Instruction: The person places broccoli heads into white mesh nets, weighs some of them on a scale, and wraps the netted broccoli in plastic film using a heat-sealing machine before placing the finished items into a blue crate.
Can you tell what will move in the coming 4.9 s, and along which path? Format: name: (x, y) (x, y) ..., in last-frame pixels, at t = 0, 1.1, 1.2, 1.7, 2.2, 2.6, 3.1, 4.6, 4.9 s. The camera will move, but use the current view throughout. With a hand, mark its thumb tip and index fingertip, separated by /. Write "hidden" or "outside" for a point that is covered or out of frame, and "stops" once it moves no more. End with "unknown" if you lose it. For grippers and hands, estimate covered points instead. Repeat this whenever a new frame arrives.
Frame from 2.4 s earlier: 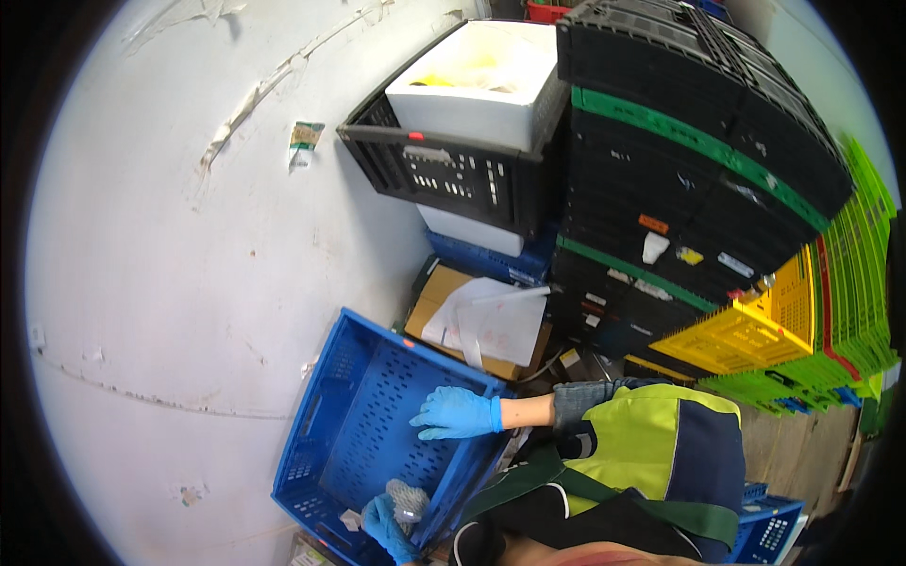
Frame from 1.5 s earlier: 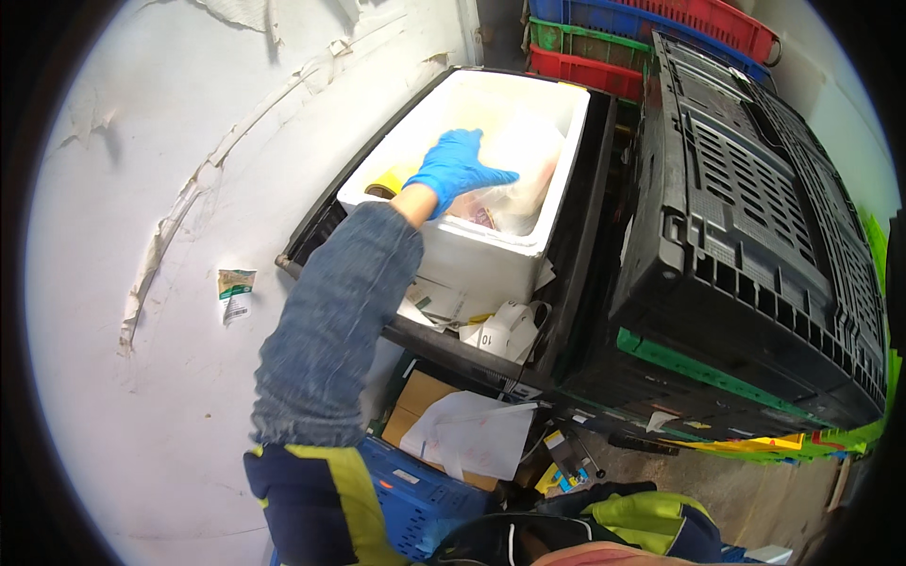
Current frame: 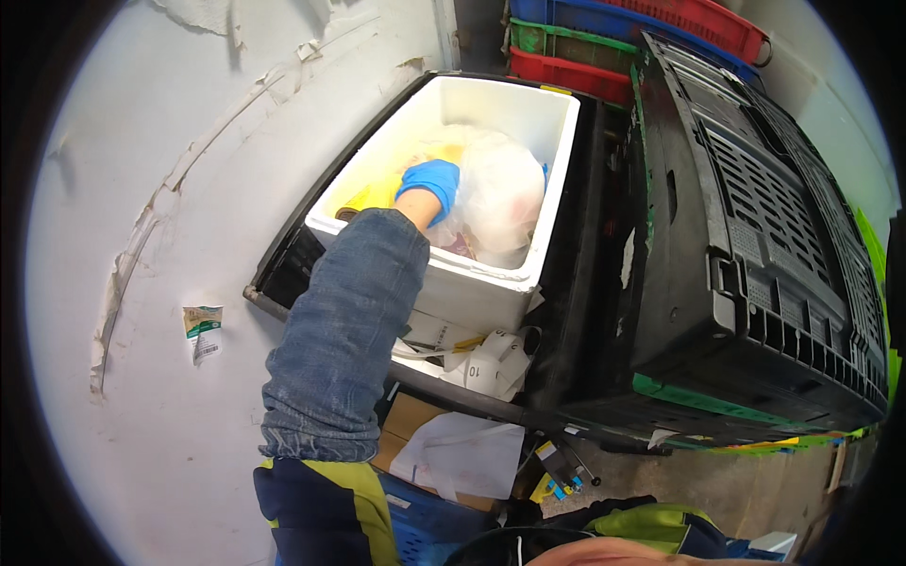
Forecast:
translucent plastic bag of items: (493, 195) (276, 500) (264, 553) outside outside outside outside (376, 551) outside
left hand: (452, 177)/(451, 165) (121, 489)/(121, 452) (150, 544)/(142, 510) outside outside outside outside (420, 511)/(414, 502) (407, 533)/(401, 523)
right hand: (428, 554)/(431, 548) outside/(427, 560) outside/(422, 563) outside/(370, 542) (385, 564)/(368, 564) (376, 561)/(369, 560) outside/(375, 564) (385, 549)/(381, 544) (386, 563)/(378, 559)

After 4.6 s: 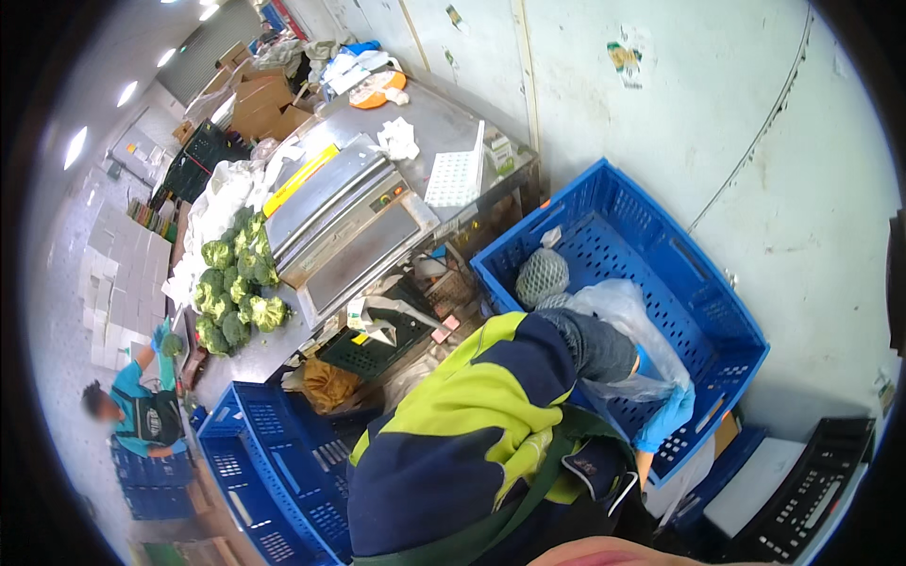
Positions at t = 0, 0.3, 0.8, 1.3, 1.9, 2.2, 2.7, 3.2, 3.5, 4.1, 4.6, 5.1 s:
translucent plastic bag of items: (627, 328) (608, 321) (617, 340) (621, 326) (621, 326) (621, 326) hidden hidden hidden hidden hidden hidden
small green snack packet: hidden hidden (603, 326) (460, 344) (282, 333) (258, 322) (222, 337) (208, 359) (206, 361) (215, 358) (205, 366) (178, 403)
left hand: (670, 413)/(675, 408) (663, 395)/(668, 390) (600, 316)/(596, 313) (445, 346)/(446, 337) (264, 353)/(262, 342) (265, 359)/(248, 338) (233, 344)/(221, 330) (215, 361)/(207, 358) (212, 364)/(203, 360) (218, 360)/(208, 356) (202, 364)/(198, 357) (177, 401)/(174, 398)
right hand: (682, 386)/(679, 377) (667, 376)/(668, 366) (678, 379)/(690, 367) (449, 381)/(483, 310) (283, 318)/(277, 315) (258, 306)/(251, 317) (220, 327)/(214, 322) (211, 358)/(202, 351) (209, 361)/(200, 356) (217, 357)/(209, 352) (209, 361)/(207, 359) (175, 396)/(176, 401)

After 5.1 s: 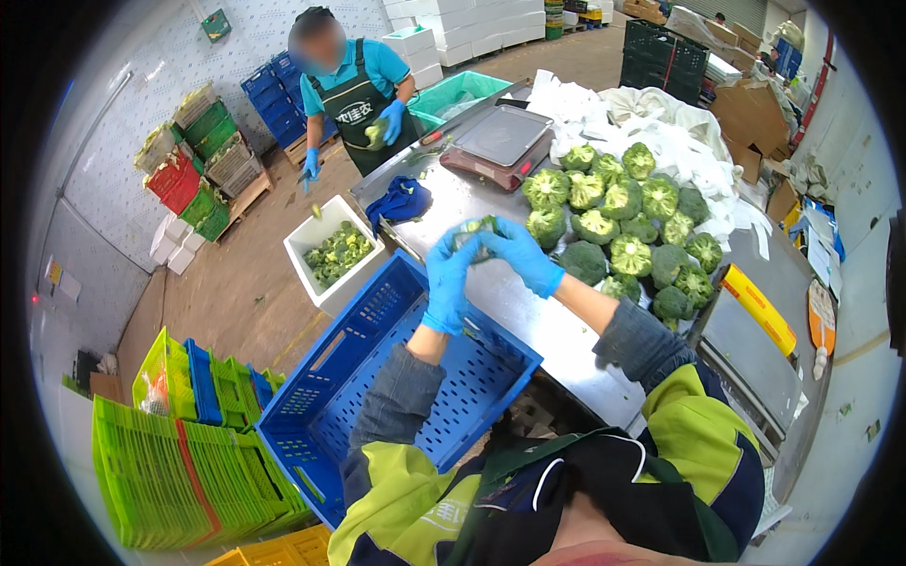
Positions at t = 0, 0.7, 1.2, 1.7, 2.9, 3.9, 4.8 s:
small green snack packet: (476, 238) (400, 169) (386, 159) (392, 157) (391, 161) (390, 165) (369, 210)
left hand: (480, 240)/(480, 224) (397, 169)/(395, 165) (387, 155)/(385, 152) (391, 154)/(390, 152) (391, 159)/(389, 155) (392, 162)/(389, 159) (368, 209)/(367, 203)
right hand: (487, 232)/(475, 227) (445, 312)/(434, 285) (450, 332)/(432, 308) (454, 334)/(436, 312) (456, 335)/(437, 316) stops

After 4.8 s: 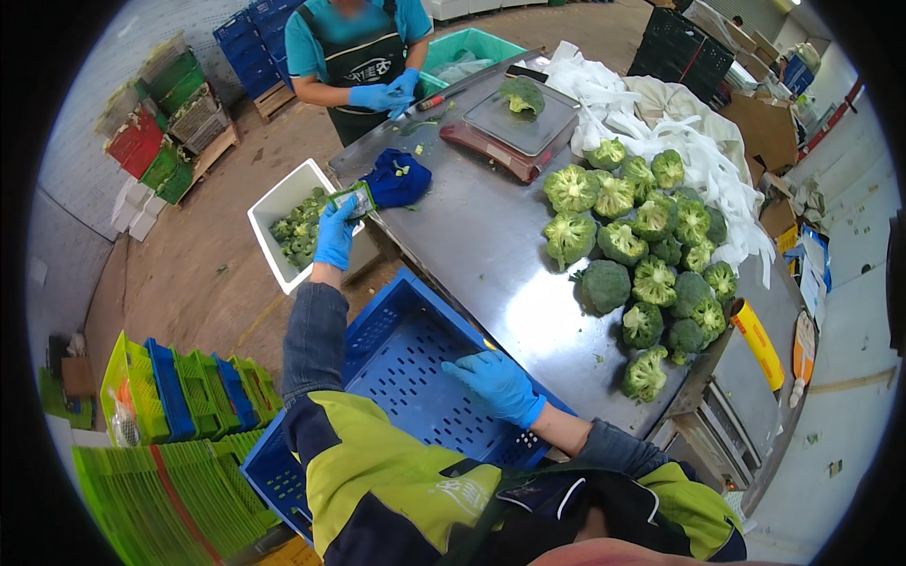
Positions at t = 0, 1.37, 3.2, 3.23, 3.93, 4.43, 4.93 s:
small green snack packet: (353, 201) (670, 476) (684, 488) (684, 488) (690, 502) (692, 513) (696, 516)
left hand: (351, 200)/(350, 192) (661, 476)/(679, 462) (670, 500)/(687, 484) (670, 501)/(687, 485) (676, 508)/(692, 495) (682, 517)/(696, 506) (685, 523)/(695, 511)
right hand: (470, 380)/(450, 364) (669, 475)/(691, 463) (671, 496)/(690, 487) (671, 497)/(689, 488) (682, 511)/(700, 502) (686, 520)/(703, 511) (689, 526)/(707, 508)

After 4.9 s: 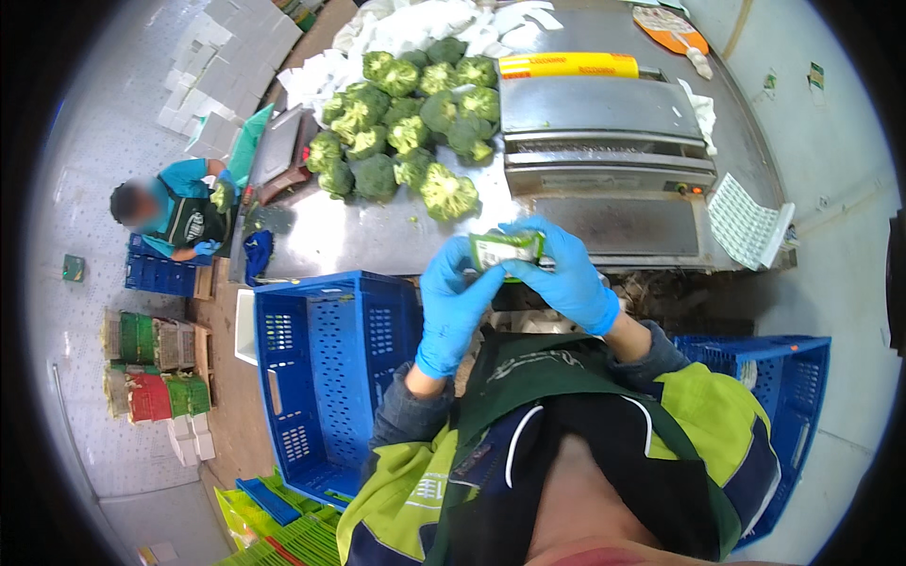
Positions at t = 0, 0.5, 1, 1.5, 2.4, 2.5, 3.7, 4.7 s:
small green snack packet: (505, 252) (535, 290) (568, 384) (634, 482) outside outside outside (761, 429)
left hand: (501, 270)/(495, 248) (520, 300)/(524, 278) (549, 370)/(570, 349) (596, 464)/(638, 448) (686, 524)/(724, 516) (688, 513)/(719, 510) (691, 488)/(697, 490) (693, 485)/(698, 483)
right hand: (506, 269)/(506, 233) (526, 300)/(533, 270) (555, 382)/(578, 365) (614, 459)/(639, 451) outside outside unknown

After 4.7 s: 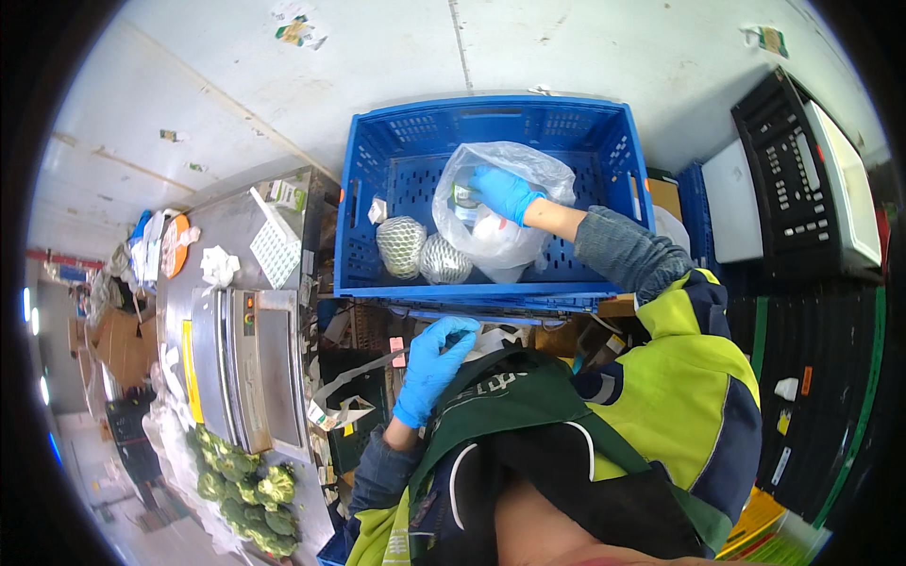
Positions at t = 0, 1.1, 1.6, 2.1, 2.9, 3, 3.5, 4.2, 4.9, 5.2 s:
translucent plastic bag of items: (498, 212) (476, 216) (482, 221) (476, 220) (499, 208) (509, 196) (559, 145) (867, 163) (854, 157) (858, 158)
small green snack packet: (466, 195) hidden hidden (295, 190) (263, 197) stops
left hand: (472, 339)/(475, 327) (450, 227)/(450, 214) (465, 216)/(464, 213) (283, 209)/(284, 205) (272, 190)/(266, 197) (269, 199)/(265, 199) (251, 239)/(250, 228) (468, 290)/(475, 282) (533, 299)/(541, 289) (529, 294)/(533, 287)
right hand: (474, 193)/(473, 187) (481, 238)/(481, 176) (509, 264)/(486, 195) (514, 268)/(495, 211) (527, 196)/(523, 181) (536, 173)/(538, 161) (613, 94)/(612, 83) unknown

